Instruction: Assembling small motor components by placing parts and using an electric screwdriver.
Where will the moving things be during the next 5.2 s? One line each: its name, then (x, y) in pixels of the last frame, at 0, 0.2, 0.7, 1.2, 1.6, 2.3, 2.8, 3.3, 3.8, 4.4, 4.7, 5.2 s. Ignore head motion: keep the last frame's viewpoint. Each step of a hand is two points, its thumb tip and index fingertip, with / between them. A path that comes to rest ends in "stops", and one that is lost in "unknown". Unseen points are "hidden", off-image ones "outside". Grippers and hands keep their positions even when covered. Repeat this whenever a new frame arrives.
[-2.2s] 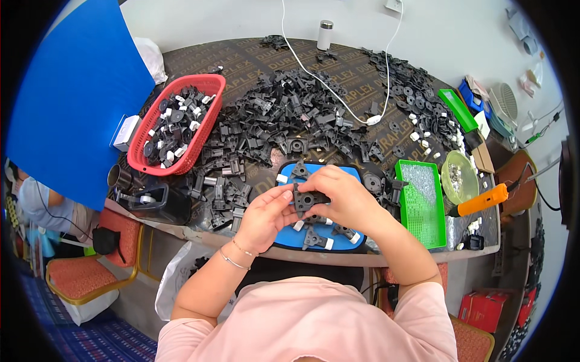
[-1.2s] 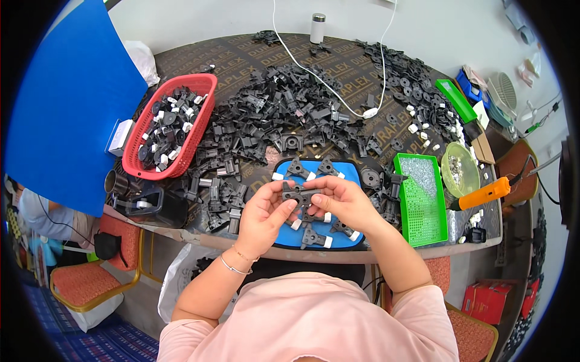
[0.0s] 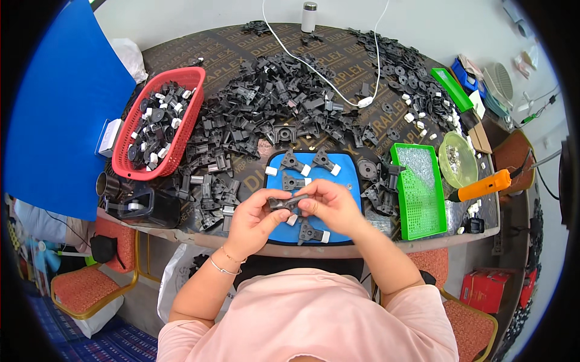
black triangular plastic bracket: (288, 203) (274, 187) (265, 173) (247, 169) (259, 174) (266, 172) (271, 170) (338, 169) stops
black triangular plastic bracket: (324, 162) (324, 162) (324, 162) (324, 162) (324, 162) (319, 152) (304, 152) stops
black triangular plastic bracket: hidden (279, 213) (279, 213) (279, 213) (279, 213) (279, 213) (279, 213) (279, 213) (279, 213) (279, 213) (281, 218) (265, 210)
small white plastic block: (271, 170) (271, 170) (269, 171) (267, 172) hidden hidden (286, 172) (342, 181) stops
left hand: (287, 213)/(287, 194) (274, 197)/(273, 178) (263, 183)/(263, 165) (239, 183)/(238, 166) (258, 181)/(263, 165) (264, 182)/(267, 175) (270, 178)/(271, 165) (336, 167)/(332, 155) (288, 189)/(287, 179) (278, 198)/(279, 187) (278, 225)/(280, 208) (293, 248)/(298, 232)
right hand: (303, 201)/(298, 192) (322, 179)/(317, 168) (345, 173)/(343, 167) (275, 175)/(273, 169) (274, 178)/(267, 164) (311, 164)/(307, 137) (316, 163)/(315, 148) (356, 188)/(353, 180) (349, 196)/(348, 188) (321, 219)/(320, 207) (320, 222)/(313, 210) (305, 205)/(306, 197)

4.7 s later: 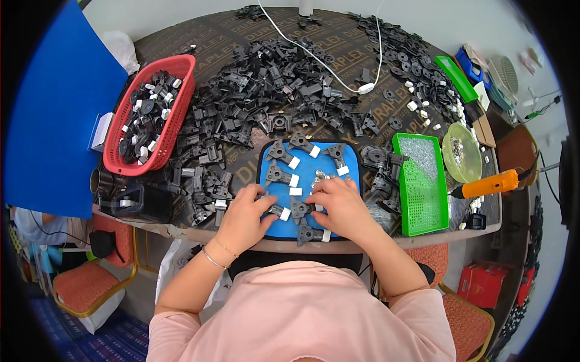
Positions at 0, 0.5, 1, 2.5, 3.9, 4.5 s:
black triangular plastic bracket: hidden hidden hidden (194, 158) (230, 188) (249, 176)
black triangular plastic bracket: (275, 211) (259, 203) (259, 208) stops
small white plastic block: (295, 191) (294, 190) (365, 201) stops
left hand: (273, 218)/(275, 201) (289, 242)/(293, 226) (310, 245)/(311, 229) (178, 169)/(187, 156) (231, 207)/(228, 175) (244, 189)/(240, 155)
right hand: (317, 214)/(310, 202) (301, 197)/(302, 188) (368, 209)/(372, 198) (396, 109)/(397, 105) (340, 70)/(334, 64) (349, 70)/(347, 62)

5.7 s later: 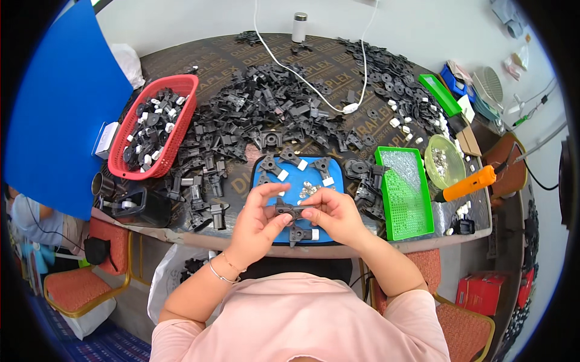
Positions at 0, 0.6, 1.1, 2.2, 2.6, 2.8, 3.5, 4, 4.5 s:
black triangular plastic bracket: (289, 211) (332, 200) (337, 203) (338, 196) (336, 203) (338, 201) (351, 208) (349, 199) (338, 202)
left hand: (288, 218)/(286, 190) (329, 206)/(339, 194) (334, 205)/(343, 194) (342, 198)/(338, 181) (316, 198)/(316, 182) (334, 201)/(332, 180) (332, 218)/(341, 208) (345, 209)/(347, 192) (295, 200)/(299, 191)
right hand: (302, 214)/(303, 208) (345, 216)/(347, 205) (335, 219)/(342, 206) (335, 217)/(344, 201) (339, 224)/(347, 210) (342, 221)/(352, 208) (337, 227)/(356, 190) (338, 216)/(355, 186) (339, 213)/(351, 188)

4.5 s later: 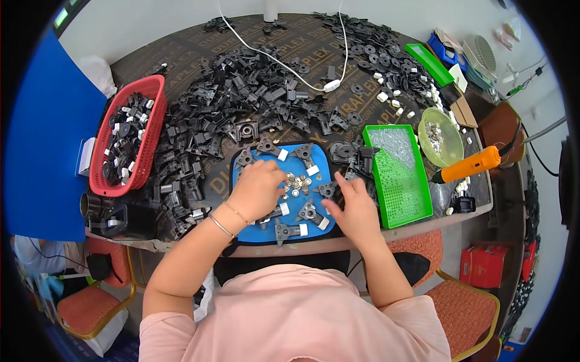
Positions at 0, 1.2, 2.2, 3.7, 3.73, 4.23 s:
small round metal washer: hidden hidden hidden (258, 186) (265, 184) (271, 148)
left hand: (280, 193)/(283, 183) (256, 181)/(256, 181) (244, 179)/(239, 177) (249, 192)/(250, 192) (248, 192)/(249, 192) (235, 194)/(234, 192)
right hand: (329, 202)/(340, 174) (330, 191)/(333, 186) (292, 198)/(290, 191) (265, 196)/(260, 181) (268, 185)/(264, 171) (278, 154)/(275, 143)

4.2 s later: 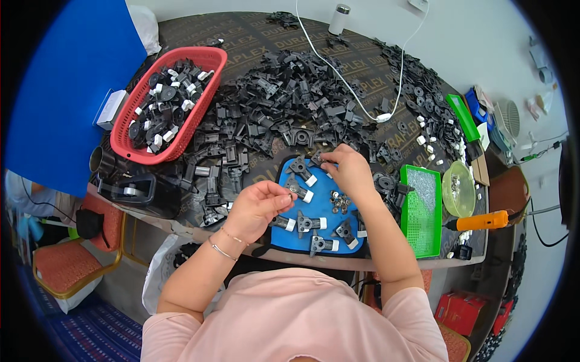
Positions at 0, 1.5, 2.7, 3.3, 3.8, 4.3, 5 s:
black triangular plastic bracket: (280, 222) (280, 222) (280, 222) (276, 220) (275, 218) (267, 220) (275, 221)
left hand: (285, 197)/(284, 195) (261, 179)/(262, 174) (256, 188)/(258, 185) (275, 218)/(271, 208) (264, 225)/(258, 212) (265, 227)/(264, 210) (270, 227)/(270, 211)
right hand: (325, 168)/(324, 157) (318, 194)/(311, 189) (306, 165)/(308, 159) (338, 200)/(336, 196) (308, 209)/(306, 205) (277, 216)/(278, 209) (339, 212)/(336, 206)

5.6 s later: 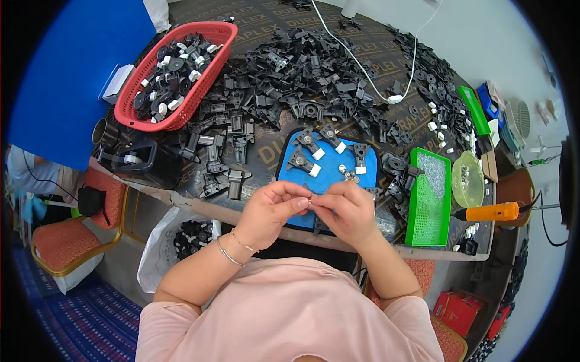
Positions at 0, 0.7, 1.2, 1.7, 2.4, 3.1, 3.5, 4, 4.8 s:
left hand: (301, 200)/(306, 192) (299, 193)/(296, 177) (289, 182)/(284, 168) (309, 198)/(305, 180) (305, 203)/(299, 185) (301, 200)/(293, 181) (302, 198)/(297, 179) stops
right hand: (313, 205)/(318, 201) (319, 202)/(318, 187) (320, 208)/(318, 199) (318, 210)/(317, 195) (335, 230)/(330, 225) (350, 184)/(350, 178) (349, 181)/(349, 177) (360, 204)/(360, 200) (362, 184)/(361, 180)

